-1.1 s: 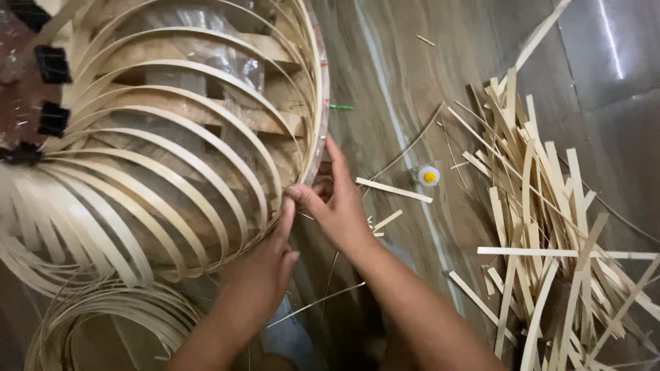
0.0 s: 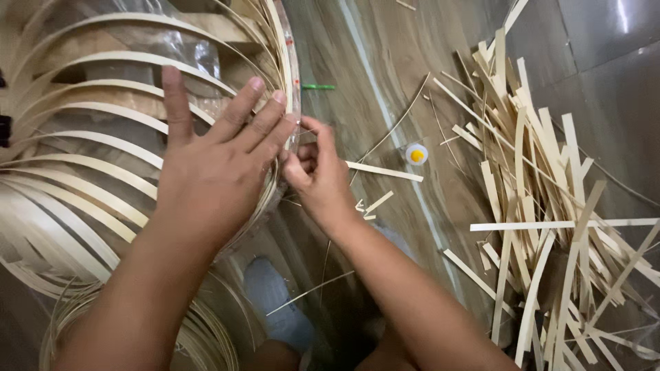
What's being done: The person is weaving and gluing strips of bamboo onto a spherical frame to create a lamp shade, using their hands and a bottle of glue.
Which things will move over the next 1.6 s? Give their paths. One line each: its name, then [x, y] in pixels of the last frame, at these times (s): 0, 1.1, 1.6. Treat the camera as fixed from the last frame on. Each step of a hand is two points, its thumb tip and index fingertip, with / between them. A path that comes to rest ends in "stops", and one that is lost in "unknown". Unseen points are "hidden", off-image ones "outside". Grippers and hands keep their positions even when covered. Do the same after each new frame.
small glue bottle with yellow nozzle: [416, 155] [416, 155] [418, 130]
left hand: [263, 148]/[290, 115] [259, 175]/[265, 136] [258, 202]/[277, 169]
right hand: [285, 155]/[302, 119] [417, 176]/[445, 141] [399, 159]/[441, 132]

